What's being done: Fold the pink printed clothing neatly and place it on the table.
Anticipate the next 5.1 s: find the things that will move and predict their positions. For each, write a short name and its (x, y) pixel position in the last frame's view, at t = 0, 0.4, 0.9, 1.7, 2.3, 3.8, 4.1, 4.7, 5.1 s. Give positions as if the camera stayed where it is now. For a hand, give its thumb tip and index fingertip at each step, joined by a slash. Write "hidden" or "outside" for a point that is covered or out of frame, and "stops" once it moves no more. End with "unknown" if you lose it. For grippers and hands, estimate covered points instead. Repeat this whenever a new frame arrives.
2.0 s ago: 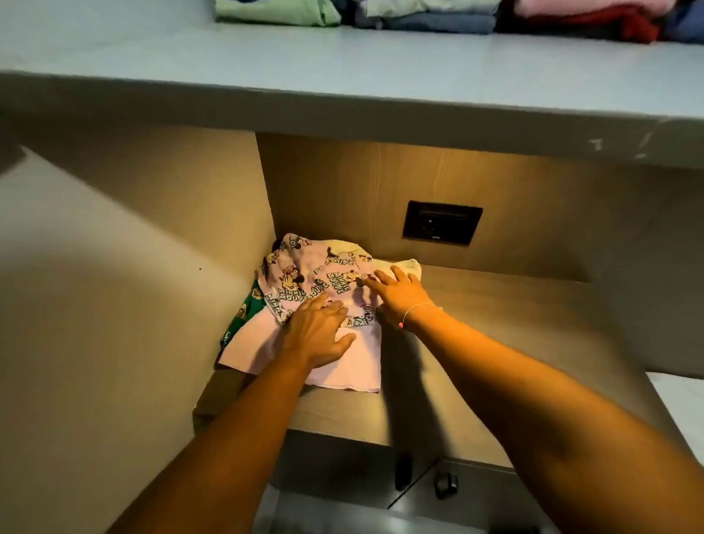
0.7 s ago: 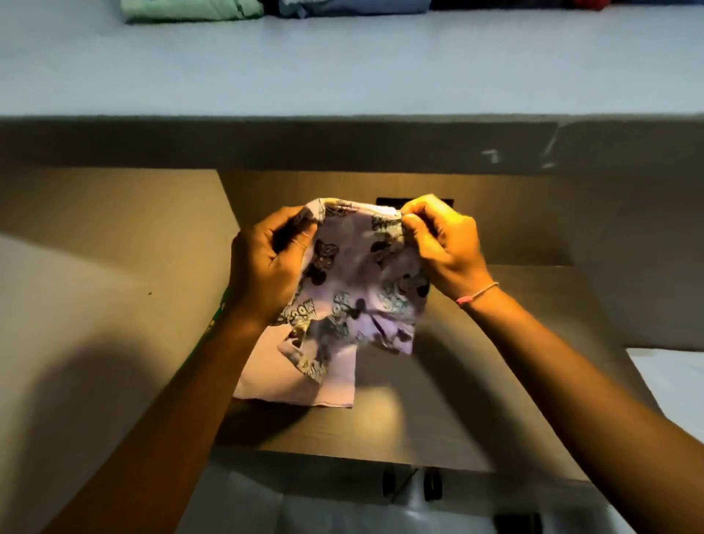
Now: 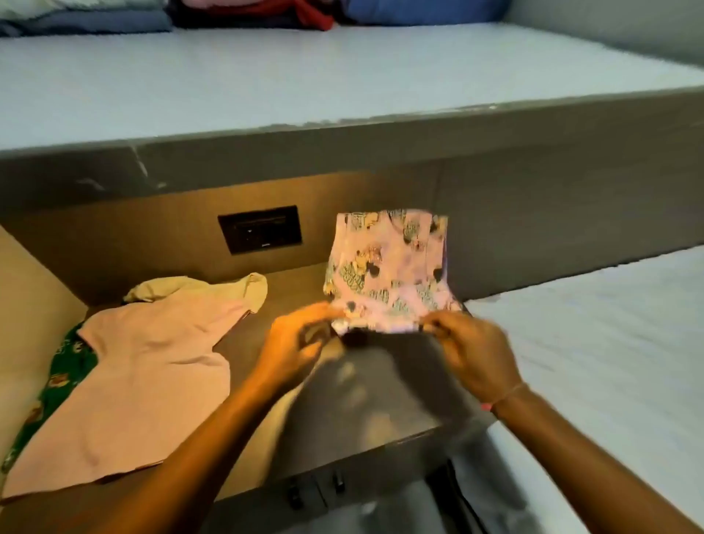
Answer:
pink Minnie Mouse printed top: (389, 272) (395, 351) (389, 352) (395, 374) (383, 376) (358, 391) (356, 390) (449, 351) (469, 354)
left hand: (329, 334)/(344, 312) (368, 345)/(365, 313) (356, 443)/(361, 376) (375, 320)/(365, 315) (352, 362)/(361, 331) (345, 382)/(313, 369) (337, 390)/(303, 383) (426, 350)/(418, 358) (466, 382)/(435, 330)
right hand: (431, 326)/(426, 320) (414, 341)/(416, 316) (428, 434)/(422, 377) (435, 353)/(443, 344) (411, 415)/(407, 389) (372, 375)/(378, 337) (369, 391)/(373, 360) (453, 353)/(472, 342) (472, 354)/(483, 324)

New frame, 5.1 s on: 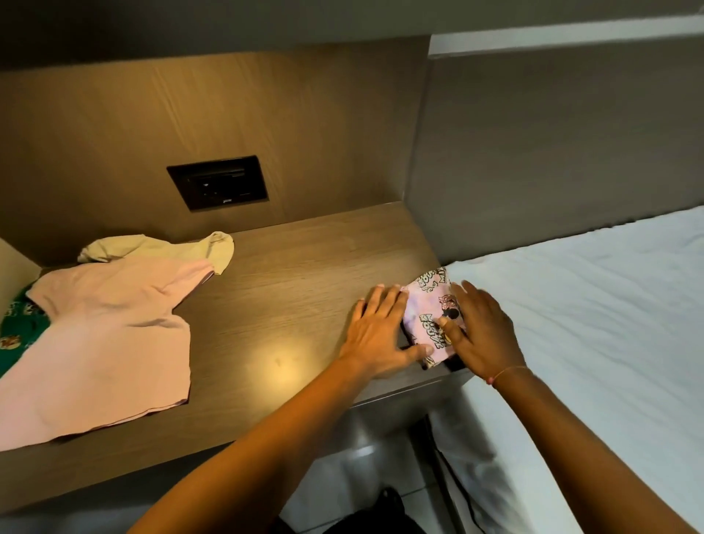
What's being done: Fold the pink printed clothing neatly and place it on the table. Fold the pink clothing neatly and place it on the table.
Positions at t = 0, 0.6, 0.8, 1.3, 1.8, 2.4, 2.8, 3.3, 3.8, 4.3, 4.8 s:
pink Minnie Mouse printed top: (433, 317) (407, 317) stops
light pink T-shirt with floral motif: (104, 347) (104, 347) (104, 347) (78, 346) (40, 337) (134, 316) (209, 242) (273, 338) (274, 334) (276, 359) (278, 365)
left hand: (431, 345)/(405, 292) (238, 360)/(224, 318) (133, 416)/(125, 374) (126, 415)/(109, 403) (43, 416)/(47, 414) outside (75, 287)/(89, 278) (229, 357)/(229, 324) (220, 383)/(216, 336) (177, 461)/(189, 449) (177, 356)/(179, 356)
right hand: (441, 316)/(456, 286) (317, 319)/(316, 285) (204, 356)/(194, 333) (188, 301)/(173, 287) (156, 278)/(161, 270) (226, 170)/(224, 177) (352, 211)/(338, 208) (313, 326)/(320, 302) (328, 350)/(330, 308) (394, 417)/(371, 401) (356, 318)/(360, 315)

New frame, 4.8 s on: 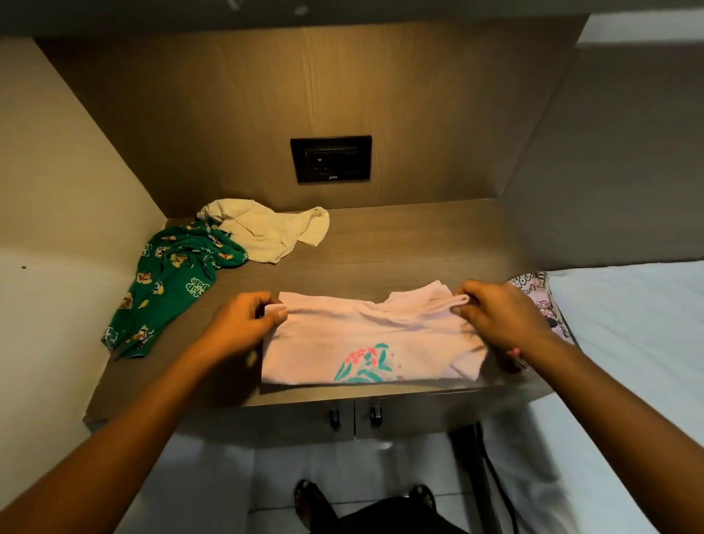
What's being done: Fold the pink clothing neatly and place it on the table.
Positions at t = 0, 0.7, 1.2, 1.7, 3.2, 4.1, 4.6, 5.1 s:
light pink T-shirt with floral motif: (372, 339) (368, 331) (369, 328) (359, 338) (373, 325) (367, 353) (368, 345) (398, 326)
left hand: (284, 313)/(286, 314) (302, 307)/(303, 290) (286, 321)/(291, 305) (337, 361)/(315, 321) (359, 403)/(362, 393) (366, 381)/(351, 321) (358, 348)/(339, 337) (386, 329)/(373, 311)
right hand: (454, 308)/(459, 306) (432, 305)/(417, 287) (448, 310)/(445, 304) (422, 354)/(410, 313) (410, 406)/(393, 382) (383, 356)/(383, 313) (381, 345)/(393, 337) (408, 333)/(420, 319)

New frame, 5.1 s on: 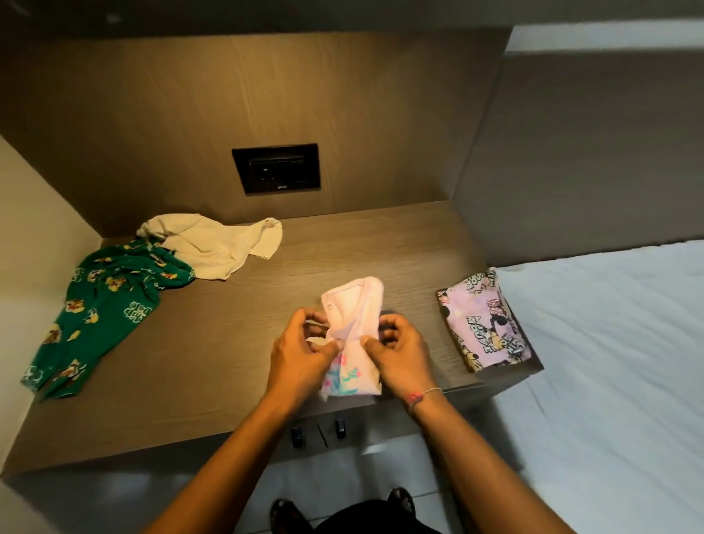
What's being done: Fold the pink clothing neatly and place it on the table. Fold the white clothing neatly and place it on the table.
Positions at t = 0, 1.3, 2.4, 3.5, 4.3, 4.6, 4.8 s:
light pink T-shirt with floral motif: (352, 336) (480, 311) stops
off-white T-shirt: (211, 244) (211, 244) (230, 251) (309, 183) (304, 311) (313, 321) (313, 321)
left hand: (340, 341)/(325, 324) (320, 320)/(301, 285) (192, 258)/(198, 259) (170, 205)/(173, 205) (274, 339)/(259, 297) (259, 342)/(253, 298) (245, 322)/(246, 298)
right hand: (362, 343)/(373, 327) (396, 301)/(401, 251) (301, 257)/(300, 260) (440, 144)/(437, 111) (358, 313)/(364, 280) (379, 338)/(385, 299) (380, 310)/(379, 287)

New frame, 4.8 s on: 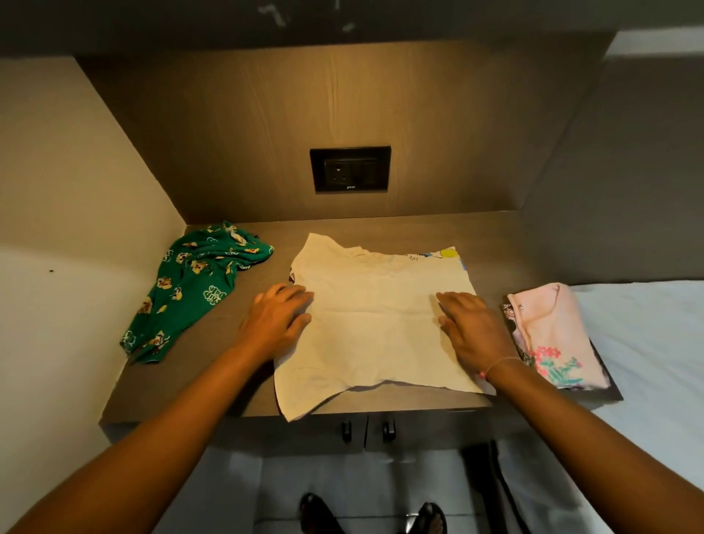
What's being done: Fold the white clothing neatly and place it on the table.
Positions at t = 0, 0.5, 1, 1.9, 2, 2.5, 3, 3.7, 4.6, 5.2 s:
off-white T-shirt: (374, 322) (372, 312) (361, 241) (364, 330) (362, 330) (367, 331) (364, 334) (374, 335) (368, 322) (369, 345)
left hand: (309, 314)/(310, 291) (311, 289)/(310, 289) (285, 253)/(285, 250) (316, 326)/(299, 295) (308, 305)/(298, 274) (309, 296)/(309, 285) (300, 315)/(306, 304) (336, 341)/(320, 307) (334, 393)/(353, 340) (357, 421)/(366, 411)
right hand: (442, 317)/(441, 293) (440, 286)/(443, 290) (446, 261)/(447, 259) (419, 322)/(428, 289) (421, 305)/(423, 278) (419, 309)/(423, 303) (435, 316)/(428, 306) (433, 366)/(422, 324) (401, 429)/(386, 380) (408, 422)/(394, 404)

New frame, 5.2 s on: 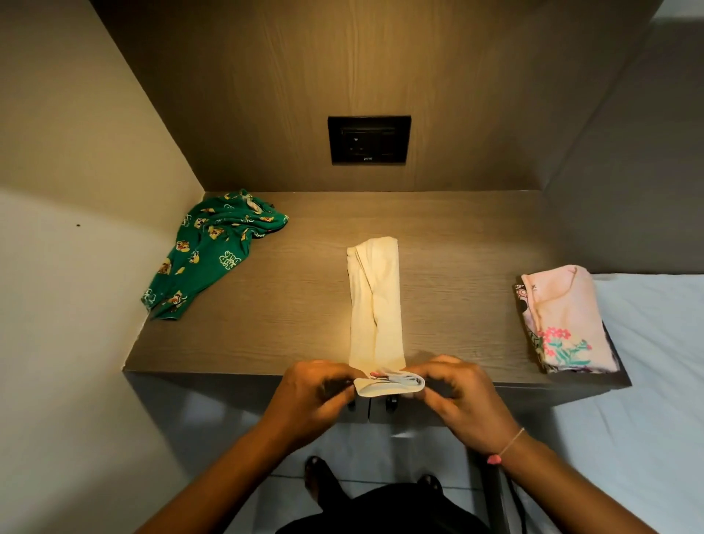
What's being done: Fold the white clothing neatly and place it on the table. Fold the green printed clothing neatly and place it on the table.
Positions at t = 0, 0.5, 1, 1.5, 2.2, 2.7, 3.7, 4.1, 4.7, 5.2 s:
off-white T-shirt: (376, 314) (373, 308) (373, 305) (373, 302) (398, 292) (589, 299) (560, 304) stops
green printed pants: (209, 248) (209, 248) (209, 248) (209, 248) (209, 248) (209, 248) (209, 248) (209, 248) (306, 276) (343, 294)
left hand: (360, 385)/(370, 377) (360, 266)/(350, 280) (365, 333)/(359, 275) (354, 303)/(338, 292) (388, 297)/(382, 275) (570, 310)/(551, 267) (461, 289)/(445, 248) (220, 296)/(190, 271) (259, 355)/(260, 319) (308, 294)/(299, 287)
right hand: (410, 389)/(397, 371) (387, 272)/(390, 263) (389, 313)/(389, 272) (391, 303)/(407, 294) (414, 297)/(420, 277) (599, 290)/(620, 260) (549, 280)/(557, 234) (291, 259)/(287, 225) (383, 305)/(376, 284) (393, 281)/(395, 273)

